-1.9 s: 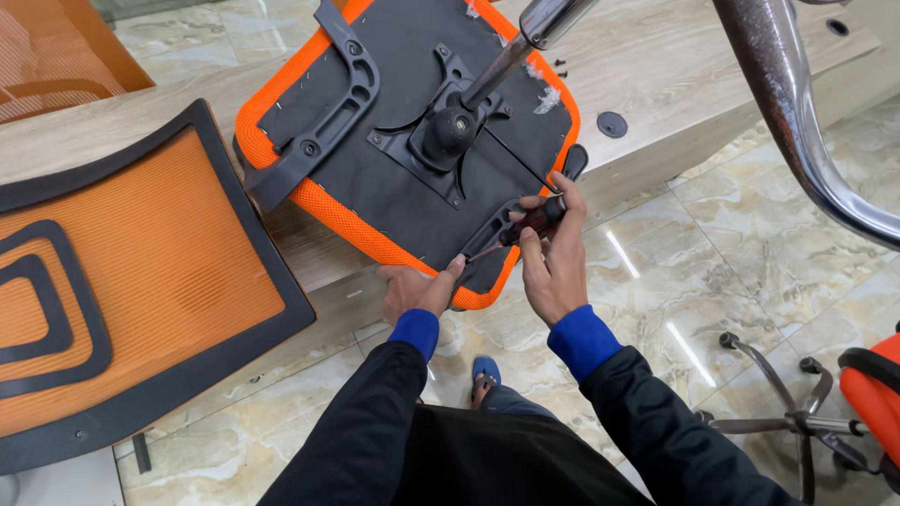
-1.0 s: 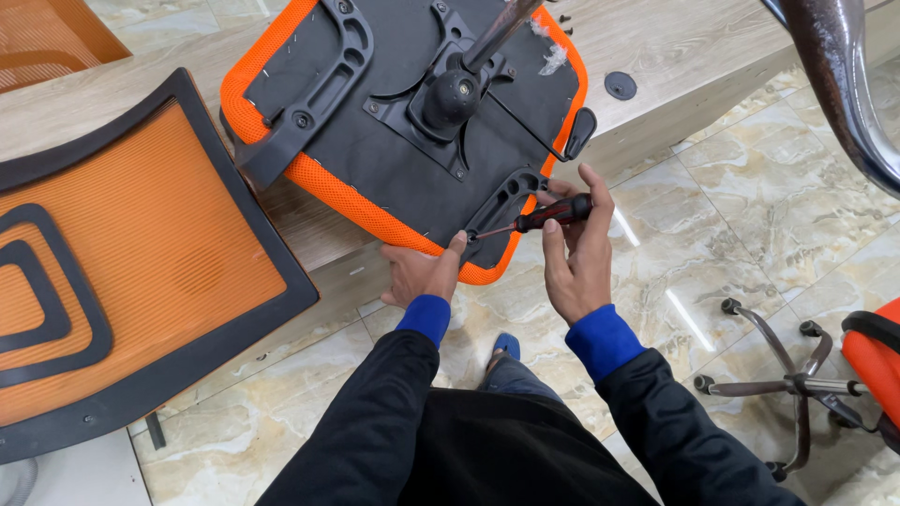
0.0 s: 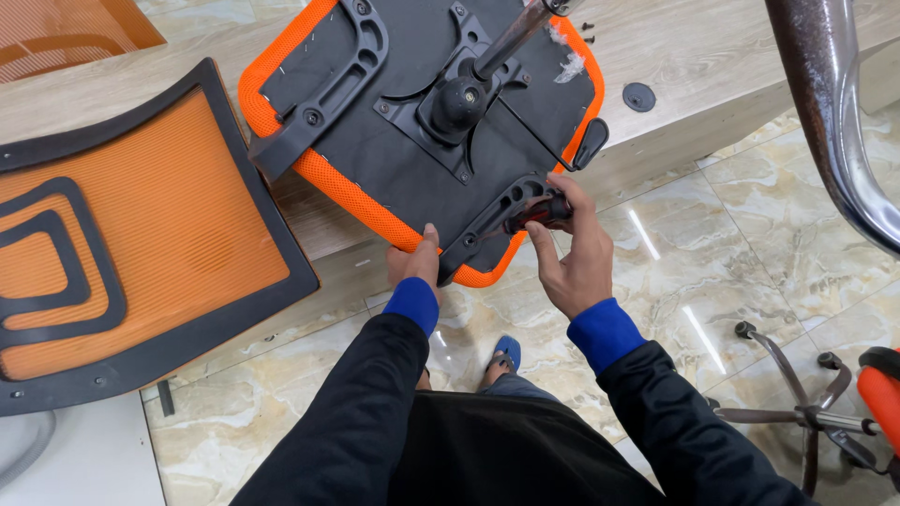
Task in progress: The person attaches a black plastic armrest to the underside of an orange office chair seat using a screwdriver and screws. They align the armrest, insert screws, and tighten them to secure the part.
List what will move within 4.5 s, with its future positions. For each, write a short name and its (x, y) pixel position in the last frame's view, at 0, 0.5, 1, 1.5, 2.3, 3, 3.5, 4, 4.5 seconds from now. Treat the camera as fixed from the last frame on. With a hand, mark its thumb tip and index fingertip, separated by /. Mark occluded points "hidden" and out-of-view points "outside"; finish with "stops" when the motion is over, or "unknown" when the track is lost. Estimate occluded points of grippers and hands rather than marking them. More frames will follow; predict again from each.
orange office chair seat with attached base and armrests: (429, 110) (436, 110) (433, 110) (436, 114) (434, 103) (435, 96) (418, 94) (421, 98) (426, 104)
red and black screwdriver: (523, 219) (534, 217) (533, 199) (585, 203) (593, 40) (580, 54) (539, 220) (533, 239) (526, 240)
left hand: (432, 228)/(411, 241) (422, 222)/(408, 235) (419, 221)/(398, 234) (415, 214)/(394, 233) (391, 175)/(355, 194) (384, 162)/(351, 174) (374, 167)/(314, 147) (442, 241)/(438, 203) (437, 242)/(441, 205)
right hand: (532, 222)/(555, 177) (538, 216)/(568, 171) (532, 189)/(563, 154) (565, 158)/(573, 141) outside outside/(574, 5) (545, 174)/(551, 169) (556, 230)/(565, 218) (583, 227)/(567, 231)

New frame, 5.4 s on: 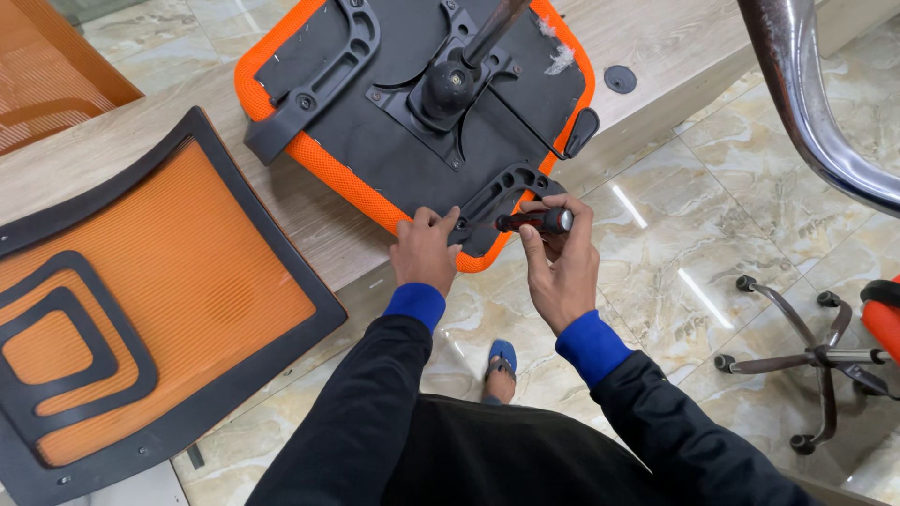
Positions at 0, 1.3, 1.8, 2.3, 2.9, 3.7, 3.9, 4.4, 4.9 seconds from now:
red and black screwdriver: (520, 222) (507, 226) (506, 227) (518, 223) (508, 216) (507, 219) (506, 212) (509, 227) (501, 217)
left hand: (458, 253)/(457, 210) (457, 222)/(408, 248) (461, 227)/(405, 247) (458, 231)/(400, 249) (459, 230)/(402, 243) stops
right hand: (524, 225)/(549, 201) (509, 214)/(532, 223) (512, 215)/(537, 224) (503, 231)/(542, 229) (521, 216)/(541, 207) (512, 231)/(530, 198) (506, 212)/(528, 197) (520, 239)/(522, 196) (506, 218)/(522, 214)

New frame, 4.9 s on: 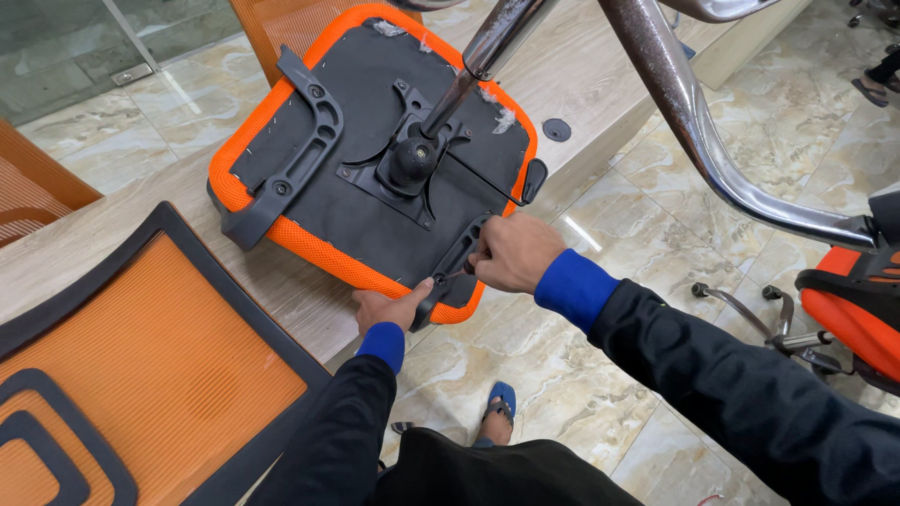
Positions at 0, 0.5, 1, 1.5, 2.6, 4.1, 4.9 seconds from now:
red and black screwdriver: (474, 264) (466, 267) (486, 269) (486, 273) (466, 264) (484, 271) (493, 285)
left hand: (430, 282)/(373, 295) (434, 286)/(390, 289) (436, 290)/(394, 298) stops
right hand: (479, 265)/(493, 259) (473, 276)/(484, 264) (499, 282)/(493, 257) (485, 276)/(515, 273) (474, 271)/(474, 255) (478, 274)/(513, 283) (490, 285)/(508, 300)

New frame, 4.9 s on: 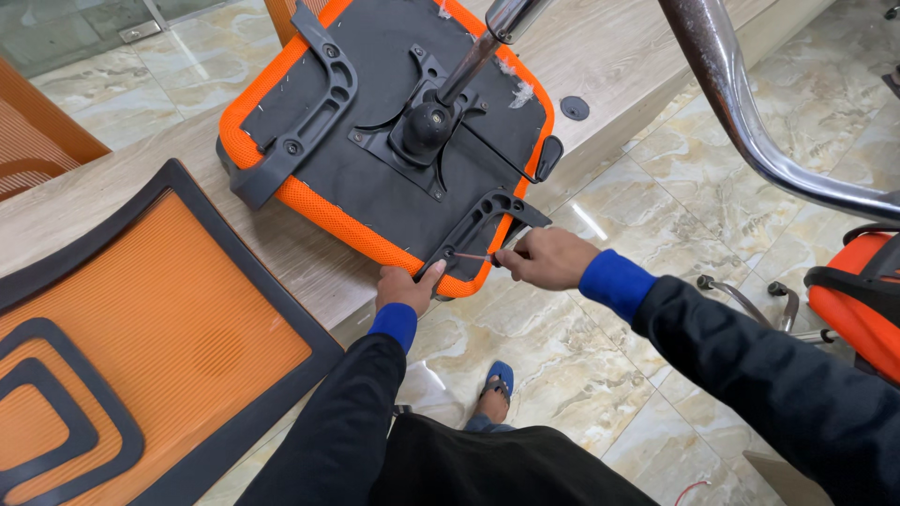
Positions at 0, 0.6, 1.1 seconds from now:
right hand: (497, 259)/(515, 274) (503, 274)/(517, 285) (513, 267)/(517, 255)

